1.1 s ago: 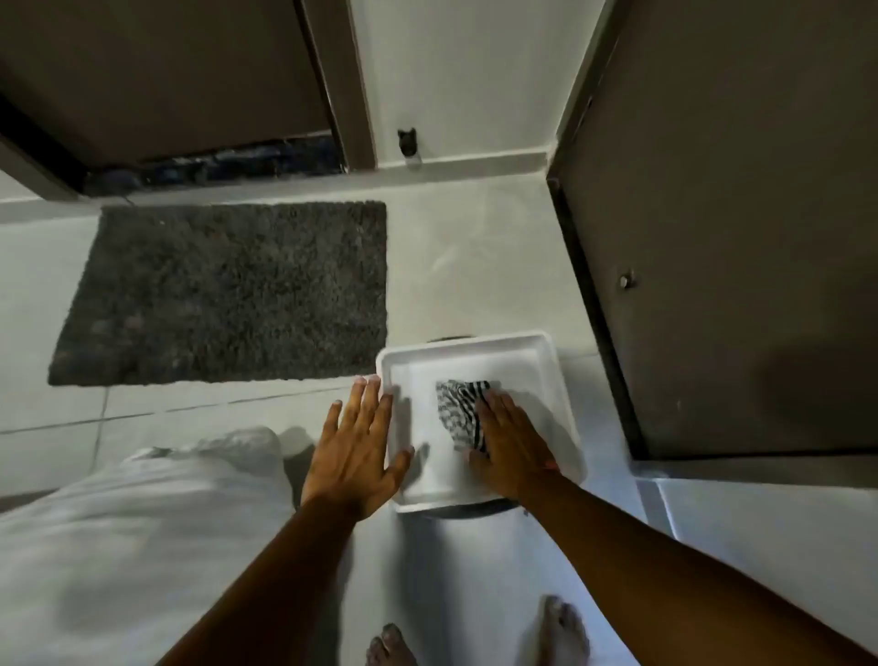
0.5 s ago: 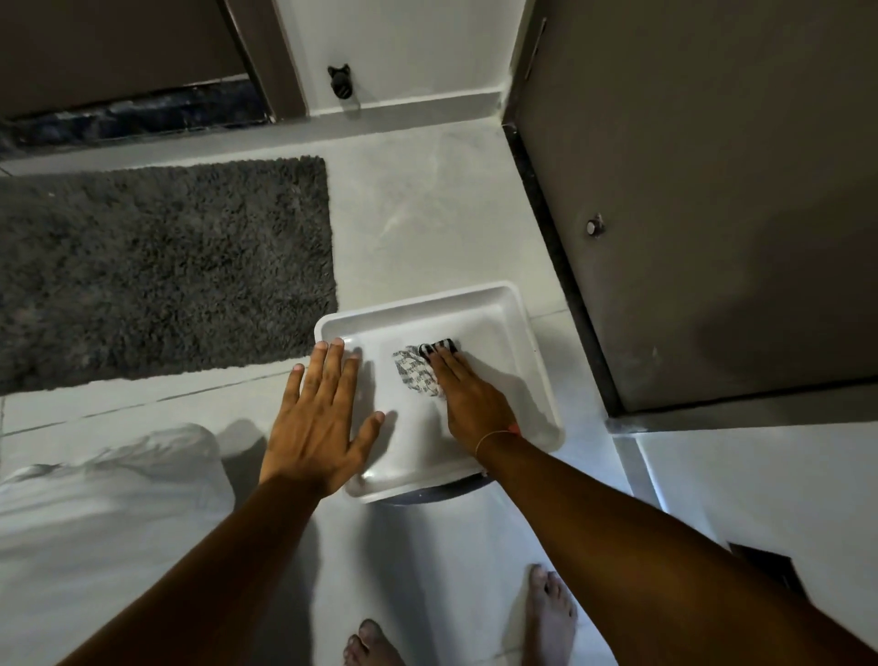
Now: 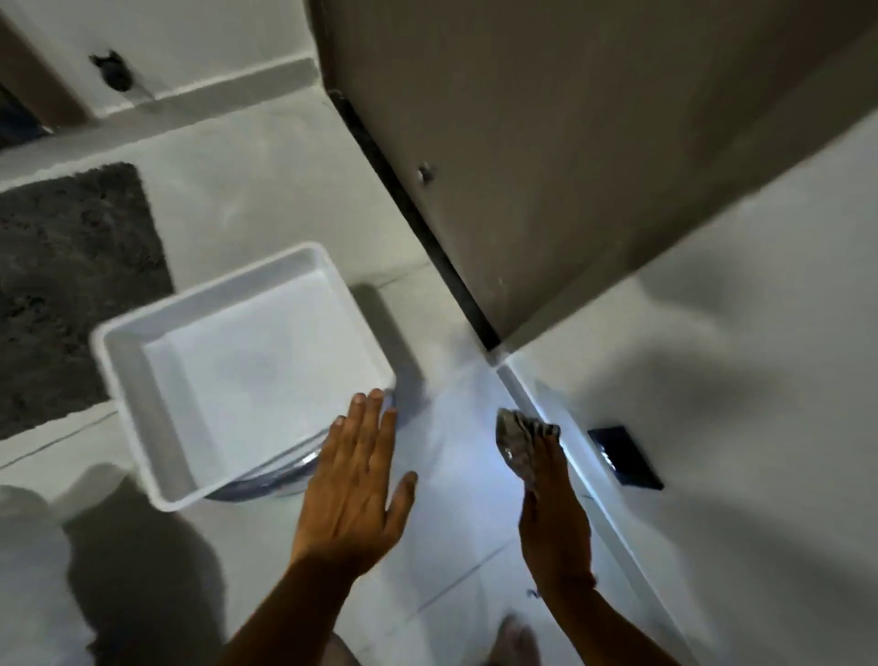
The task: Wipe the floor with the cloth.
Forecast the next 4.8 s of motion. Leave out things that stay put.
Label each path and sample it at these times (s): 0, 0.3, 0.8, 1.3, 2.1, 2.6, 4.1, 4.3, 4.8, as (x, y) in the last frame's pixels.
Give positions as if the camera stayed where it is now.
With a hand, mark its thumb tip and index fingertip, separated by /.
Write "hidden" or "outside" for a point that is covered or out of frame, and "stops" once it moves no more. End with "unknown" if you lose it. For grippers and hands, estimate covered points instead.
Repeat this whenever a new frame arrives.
black-and-white patterned cloth: (524, 441) (566, 501) (553, 480) (519, 428) (491, 384) (474, 360) (505, 409) (530, 452) (465, 345)
left hand: (412, 474)/(389, 407) (462, 507)/(452, 462) (450, 476)/(436, 435) (450, 466)/(430, 421) (454, 464)/(429, 419) (453, 469)/(428, 419) (458, 483)/(430, 432) stops
right hand: (531, 486)/(542, 432) (574, 539)/(573, 499) (531, 515)/(543, 486) (518, 465)/(517, 434) (498, 419)/(493, 387) (480, 394)/(473, 363) (511, 446)/(509, 417) (537, 492)/(534, 457) (469, 373)/(468, 341)

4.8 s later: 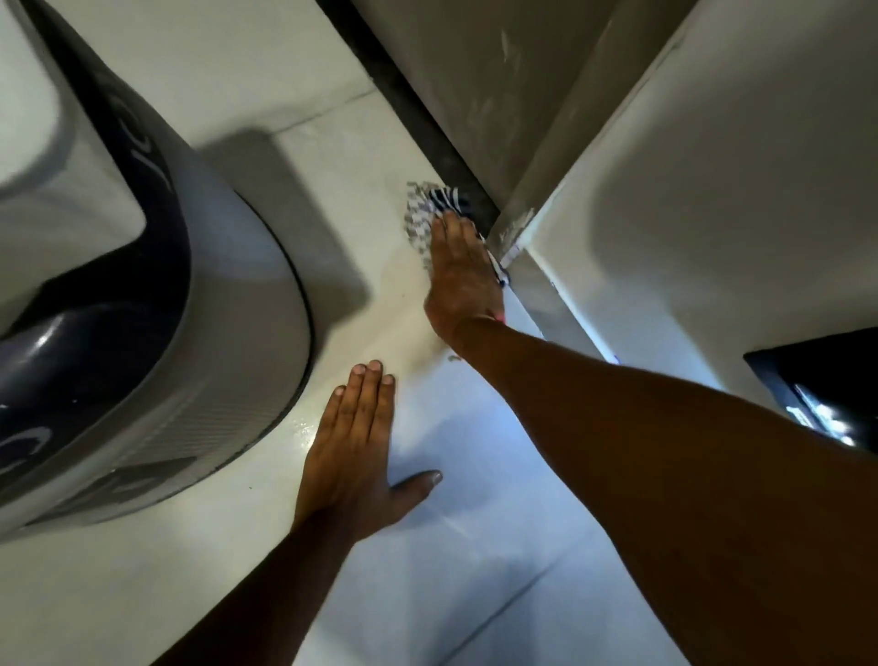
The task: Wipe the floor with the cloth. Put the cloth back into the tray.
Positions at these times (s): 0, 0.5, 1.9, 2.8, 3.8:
black-and-white patterned cloth: (439, 221) (636, 514) (517, 344) (558, 401) outside
left hand: (438, 467)/(386, 381) (448, 491)/(392, 397) (491, 523)/(431, 417) (520, 559)/(462, 433) unknown
right hand: (450, 275)/(445, 214) (647, 588)/(646, 526) (542, 398)/(523, 337) (593, 452)/(569, 396) outside

